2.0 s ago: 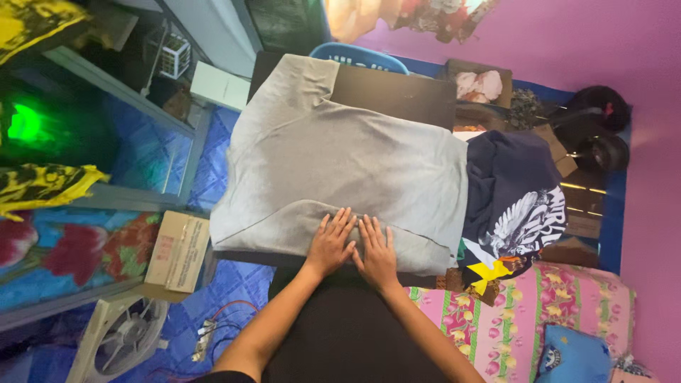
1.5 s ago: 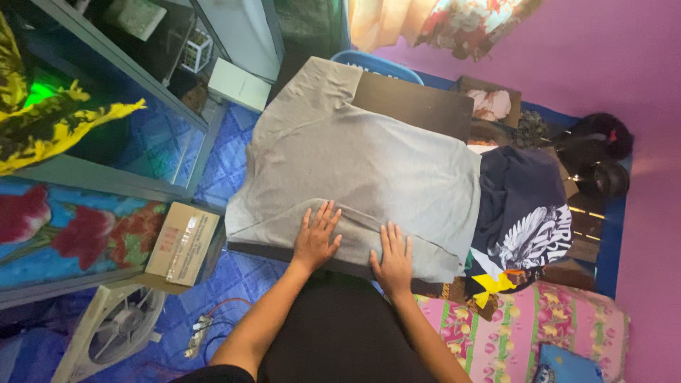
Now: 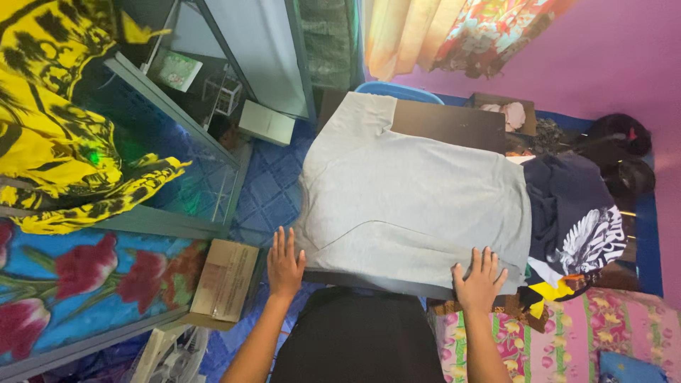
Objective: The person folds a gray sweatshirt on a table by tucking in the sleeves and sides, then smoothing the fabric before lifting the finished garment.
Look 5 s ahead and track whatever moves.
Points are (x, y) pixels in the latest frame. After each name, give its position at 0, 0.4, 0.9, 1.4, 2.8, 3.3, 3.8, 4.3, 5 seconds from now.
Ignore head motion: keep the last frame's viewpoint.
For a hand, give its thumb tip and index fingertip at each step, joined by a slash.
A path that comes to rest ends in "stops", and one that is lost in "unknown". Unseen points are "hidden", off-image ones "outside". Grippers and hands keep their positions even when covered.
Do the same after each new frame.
gray sweatshirt: (410, 209) (410, 209) (410, 209) (408, 203) (409, 188) (412, 194) (414, 210) (411, 218) (415, 229)
left hand: (302, 253)/(289, 230) (314, 224)/(300, 203) (370, 184)/(350, 154) (376, 194)/(354, 147) (373, 197)/(352, 148) (369, 195)/(349, 161) (319, 156)/(339, 156) (321, 147)/(325, 162) (315, 155)/(316, 163)
right hand: (457, 267)/(476, 250) (442, 235)/(450, 220) (413, 163)/(414, 155) (388, 125)/(393, 118) (442, 107)/(426, 97) (442, 170)/(427, 156) (401, 203)/(385, 199) (368, 232)/(360, 219) (348, 267)/(340, 264)

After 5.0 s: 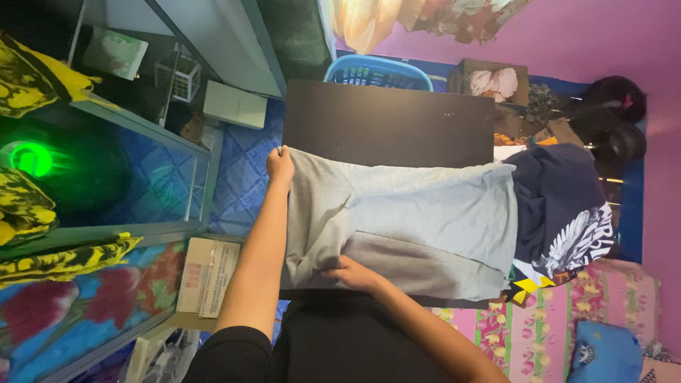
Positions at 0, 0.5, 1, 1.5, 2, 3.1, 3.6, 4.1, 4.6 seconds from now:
gray sweatshirt: (398, 224) (398, 222) (386, 223) (381, 229) stops
left hand: (286, 146)/(289, 153) (291, 144)/(284, 149) (336, 168)/(323, 157) (360, 202)/(359, 186) (353, 198)/(355, 188) (326, 173)/(320, 146) (348, 164)/(346, 158) (343, 162)/(338, 159) (359, 171)/(358, 160)
right hand: (324, 276)/(316, 271) (332, 273)/(322, 267) (461, 203)/(454, 200) (487, 167)/(479, 176) (492, 190)/(492, 187) (500, 186)/(510, 187) (451, 193)/(463, 173) (451, 197)/(467, 176) (440, 196)/(460, 176)

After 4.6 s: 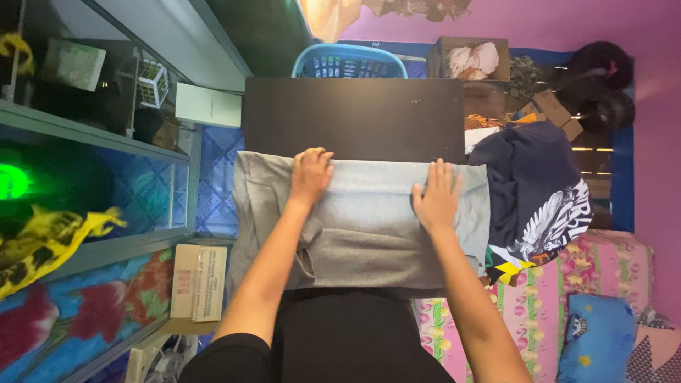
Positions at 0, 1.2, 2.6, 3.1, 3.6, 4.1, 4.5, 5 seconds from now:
left hand: (332, 167)/(329, 155) (283, 172)/(263, 147) (294, 172)/(282, 147) (257, 174)/(239, 154) (273, 221)/(262, 198) (264, 237)/(255, 214) (259, 260)/(260, 253) (284, 285)/(272, 269)
right hand: (417, 185)/(435, 163) (415, 183)/(448, 160) (393, 188)/(421, 161) (427, 190)/(456, 169) (361, 246)/(374, 220) (344, 269)/(353, 243) (308, 280)/(305, 267) (311, 264)/(306, 266)

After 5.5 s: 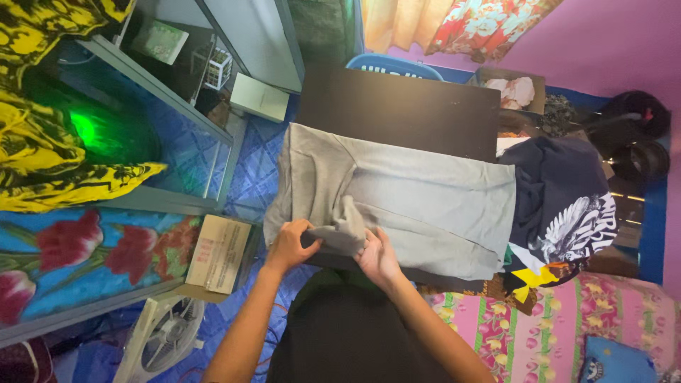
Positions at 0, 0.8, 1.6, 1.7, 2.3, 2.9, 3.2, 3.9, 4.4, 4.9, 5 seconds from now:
gray sweatshirt: (392, 203) (393, 201) (393, 203) (388, 202) (375, 203) (373, 204) (379, 201) (397, 188) (402, 194) stops
left hand: (320, 241)/(312, 231) (307, 242)/(302, 230) (301, 249)/(298, 235) (297, 247)/(296, 231) (287, 248)/(290, 227) (293, 228)/(293, 212) (304, 217)/(304, 199) (341, 166)/(333, 159) (349, 153)/(332, 150) (339, 134)/(328, 134) (337, 131)/(327, 132)
right hand: (375, 226)/(353, 223) (372, 236)/(363, 229) (389, 225)/(390, 224) (388, 225)/(387, 222) (374, 209)/(373, 206) (384, 195)/(381, 197) (381, 177)/(384, 168) (474, 154)/(477, 150) (496, 176)/(497, 182) (492, 170)/(494, 169) (494, 168)/(495, 166)

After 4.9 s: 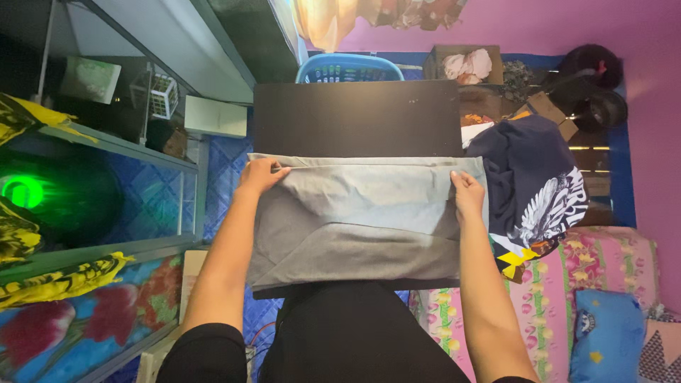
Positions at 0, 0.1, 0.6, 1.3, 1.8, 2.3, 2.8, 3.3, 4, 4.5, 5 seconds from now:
left hand: (290, 171)/(278, 171) (287, 169)/(277, 169) (286, 163)/(276, 161) (296, 193)/(293, 199) (307, 198)/(299, 200) (312, 198)/(303, 199) (279, 172)/(263, 163) (267, 164)/(264, 163) (338, 184)/(331, 162) (324, 176)/(310, 151) (278, 165)/(267, 146)
right hand: (455, 176)/(458, 172) (457, 173)/(458, 170) (466, 165)/(471, 163) (435, 195)/(428, 201) (443, 186)/(443, 192) (456, 189)/(463, 190) (460, 172)/(472, 166) (450, 168)/(455, 163) (379, 185)/(390, 159) (404, 188)/(424, 160) (418, 186)/(432, 163)

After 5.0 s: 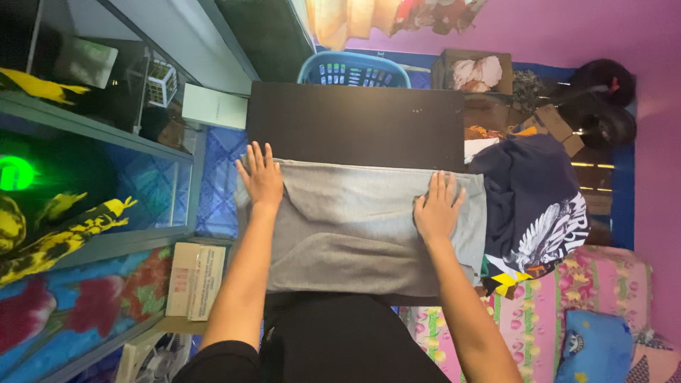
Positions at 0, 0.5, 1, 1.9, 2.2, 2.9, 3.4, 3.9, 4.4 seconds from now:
left hand: (277, 166)/(268, 145) (358, 189)/(359, 169) (361, 187)/(361, 163) (315, 182)/(306, 155) (273, 171)/(261, 149) (352, 198)/(349, 174) (287, 180)/(275, 157) (256, 160)/(250, 168) (247, 156)/(248, 165)
right hand: (419, 198)/(436, 176) (354, 220)/(363, 190) (370, 232)/(364, 220) (392, 198)/(411, 169) (411, 192)/(435, 169) (350, 206)/(355, 180) (398, 205)/(417, 180) (328, 222)/(331, 208) (305, 213)/(304, 208)

